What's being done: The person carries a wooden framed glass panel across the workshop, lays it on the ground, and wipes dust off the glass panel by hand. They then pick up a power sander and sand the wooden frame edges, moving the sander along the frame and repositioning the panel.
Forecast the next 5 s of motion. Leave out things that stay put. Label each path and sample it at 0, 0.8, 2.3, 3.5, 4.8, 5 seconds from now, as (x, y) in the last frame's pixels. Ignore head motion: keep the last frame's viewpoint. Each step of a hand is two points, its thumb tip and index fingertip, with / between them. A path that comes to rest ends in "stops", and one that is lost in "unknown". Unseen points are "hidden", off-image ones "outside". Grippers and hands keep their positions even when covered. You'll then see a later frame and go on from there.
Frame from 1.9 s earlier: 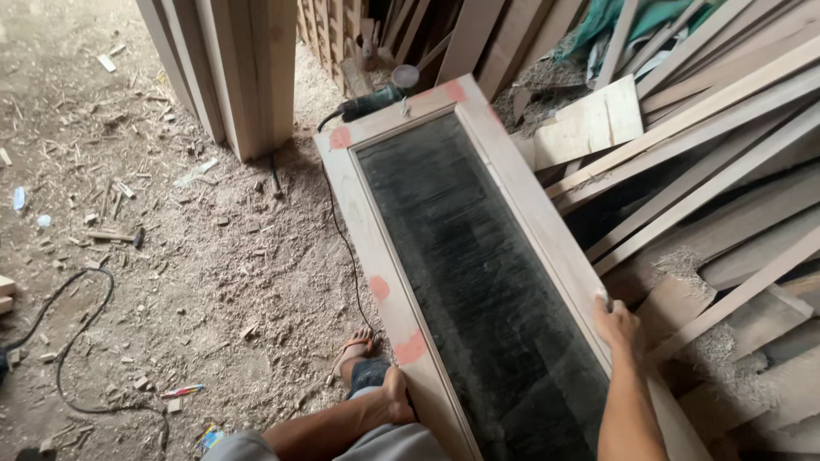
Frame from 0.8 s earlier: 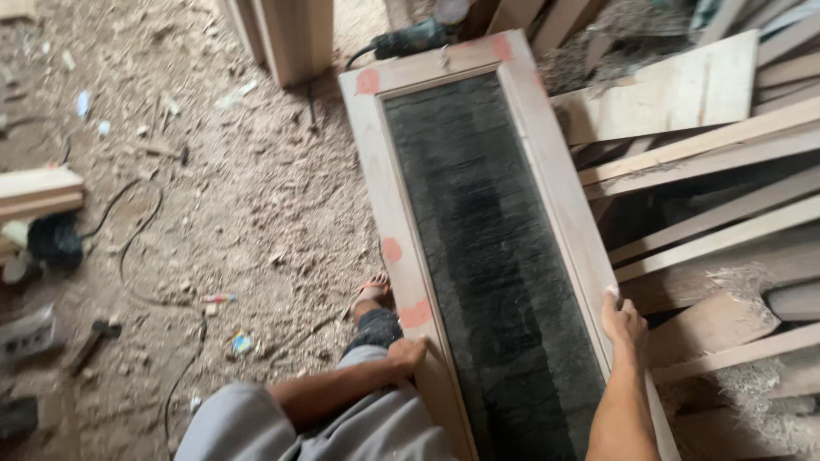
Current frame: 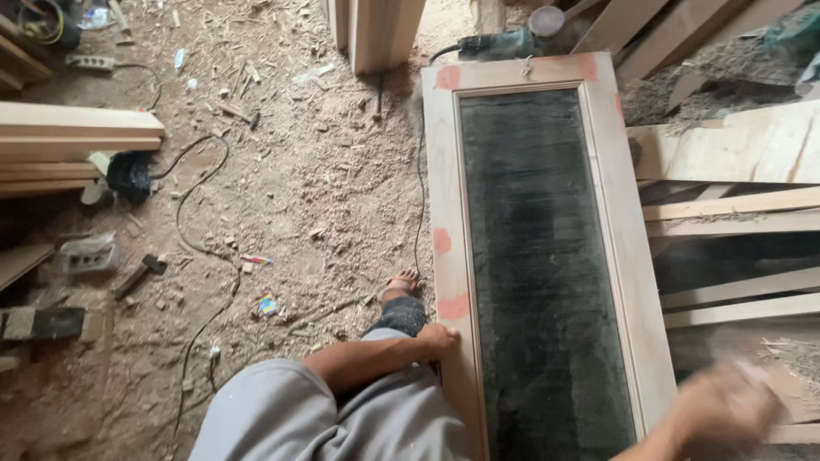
wooden framed glass panel: (548, 301) (549, 378) stops
left hand: (455, 339)/(445, 348) (454, 345)/(441, 341) (258, 304)/(263, 312) (206, 164)/(213, 171) (232, 123)/(226, 126) (231, 129)/(224, 131)
right hand: (723, 361)/(732, 369) (471, 380)/(479, 384) (342, 307)/(361, 300) (288, 127)/(303, 137) (267, 65)/(269, 65) (266, 63)/(269, 61)

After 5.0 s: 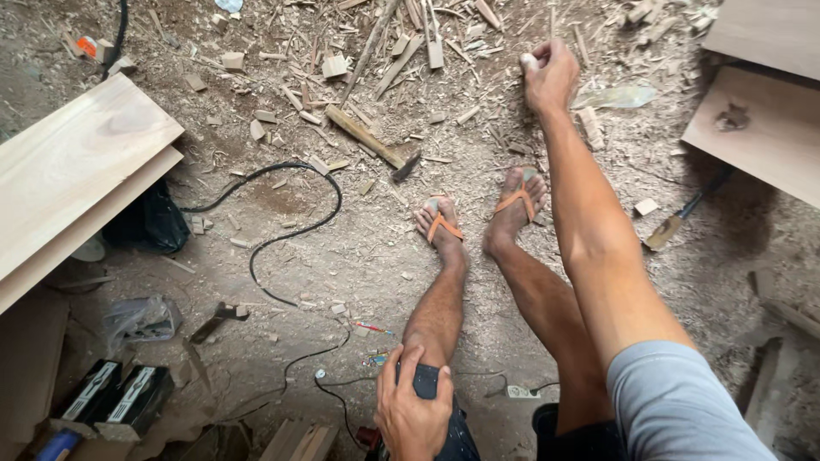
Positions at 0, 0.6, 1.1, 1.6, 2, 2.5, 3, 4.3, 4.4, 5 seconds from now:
thin wood sliver: (552, 28) hidden hidden hidden outside outside outside outside outside outside
left hand: (444, 371)/(417, 346) (457, 375)/(438, 350) (527, 444)/(530, 410) outside outside outside outside outside outside outside
right hand: (513, 31)/(528, 28) (480, 238)/(488, 220) outside outside outside outside outside outside outside outside

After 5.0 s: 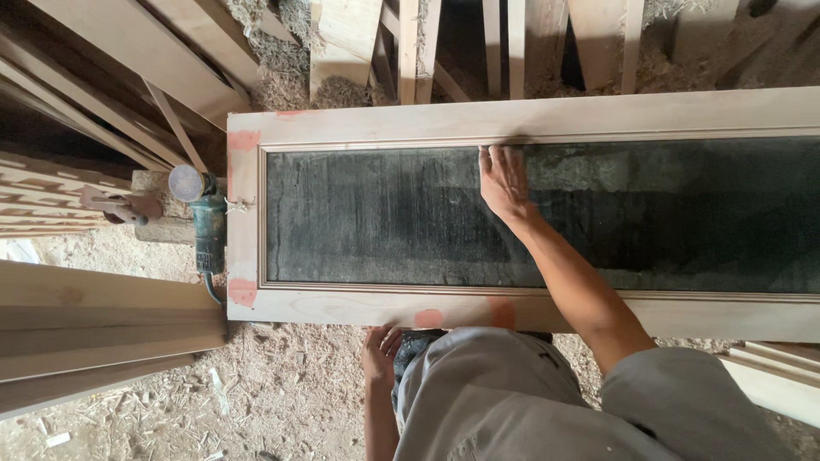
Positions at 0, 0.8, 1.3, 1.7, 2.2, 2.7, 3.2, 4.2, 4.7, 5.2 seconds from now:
thin wood sliver: (482, 147) (485, 145) (482, 146) (478, 147) (474, 149) (484, 149) (436, 241) (423, 300) (444, 299) (466, 314)
left hand: (377, 325)/(382, 323) (381, 327)/(386, 323) (383, 327)/(388, 319) (390, 327)/(394, 321) (394, 332)/(397, 320) (388, 340)/(392, 327) (400, 288)/(395, 275) (418, 302)/(408, 293) (432, 307)/(433, 306) (458, 322)/(460, 320)
right hand: (484, 160)/(482, 142) (491, 157)/(480, 150) (485, 157)/(476, 144) (471, 156)/(470, 146) (467, 151)/(474, 153) (482, 149)/(486, 149) (448, 243)/(448, 239) (428, 297)/(434, 293) (463, 301)/(459, 300) (476, 318)/(475, 311)

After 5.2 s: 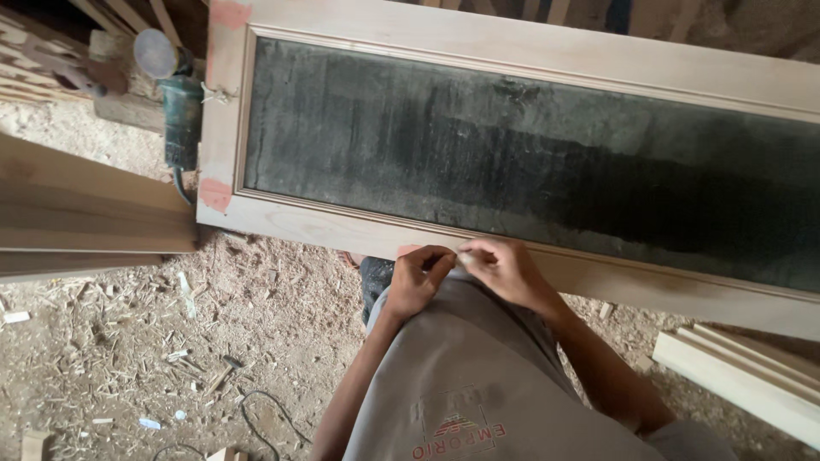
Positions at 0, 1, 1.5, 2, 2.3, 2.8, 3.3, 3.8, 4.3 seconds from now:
left hand: (447, 259)/(450, 258) (417, 258)/(415, 245) (420, 252)/(418, 227) (422, 252)/(420, 225) (420, 248)/(421, 227) (453, 244)/(455, 214) stops
right hand: (468, 258)/(467, 250) (585, 92)/(587, 93) (572, 85)/(578, 82) (575, 87)/(578, 76) (567, 104)/(577, 73) (561, 114)/(577, 76) (555, 113)/(575, 78) (571, 78)/(578, 77) (576, 80)/(582, 88)

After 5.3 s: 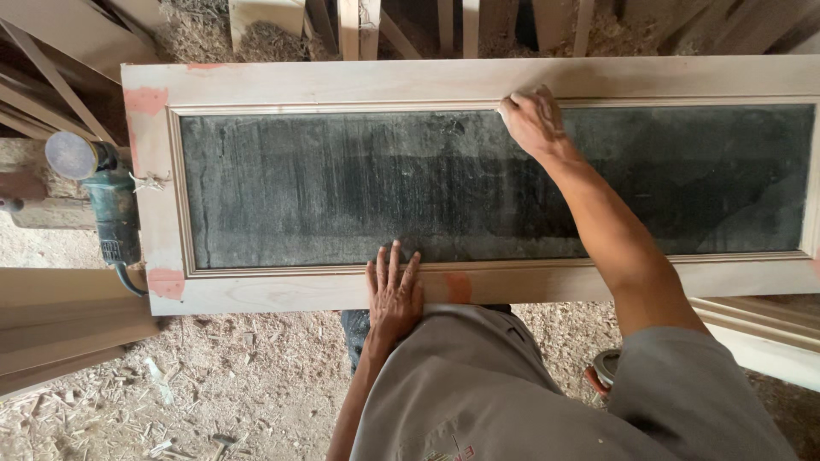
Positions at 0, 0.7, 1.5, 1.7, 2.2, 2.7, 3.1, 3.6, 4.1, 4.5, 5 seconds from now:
right hand: (500, 101)/(501, 100) (501, 102)/(504, 109) (508, 103)/(507, 110) (503, 103)/(503, 108) (503, 101)/(510, 114) (499, 104)/(511, 111) (490, 106)/(505, 116) (504, 107)/(507, 111) (510, 105)/(512, 104) (502, 109)/(508, 109) (505, 101)/(504, 110)

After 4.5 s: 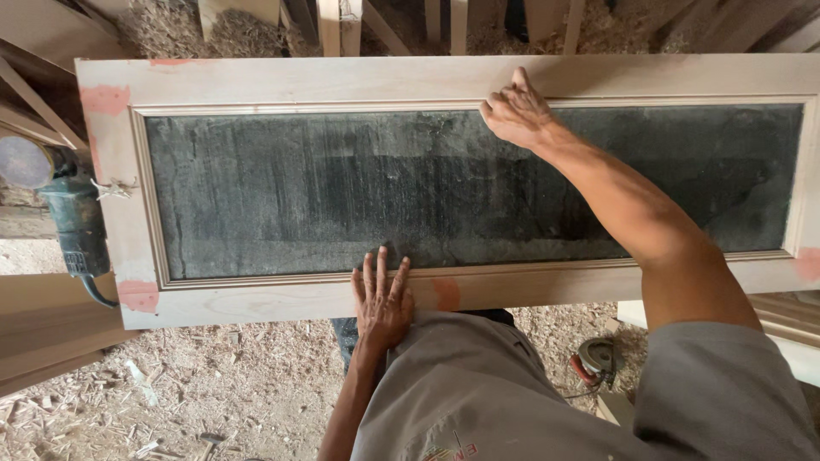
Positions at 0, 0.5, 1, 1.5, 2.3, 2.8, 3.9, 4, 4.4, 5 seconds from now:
right hand: (491, 105)/(496, 105) (493, 97)/(493, 106) (494, 103)/(500, 102) (492, 102)/(486, 95) (492, 107)/(504, 102) (489, 114)/(495, 109) (490, 109)/(507, 112) (489, 114)/(498, 110) (489, 110)/(494, 100) (467, 133)/(469, 117)

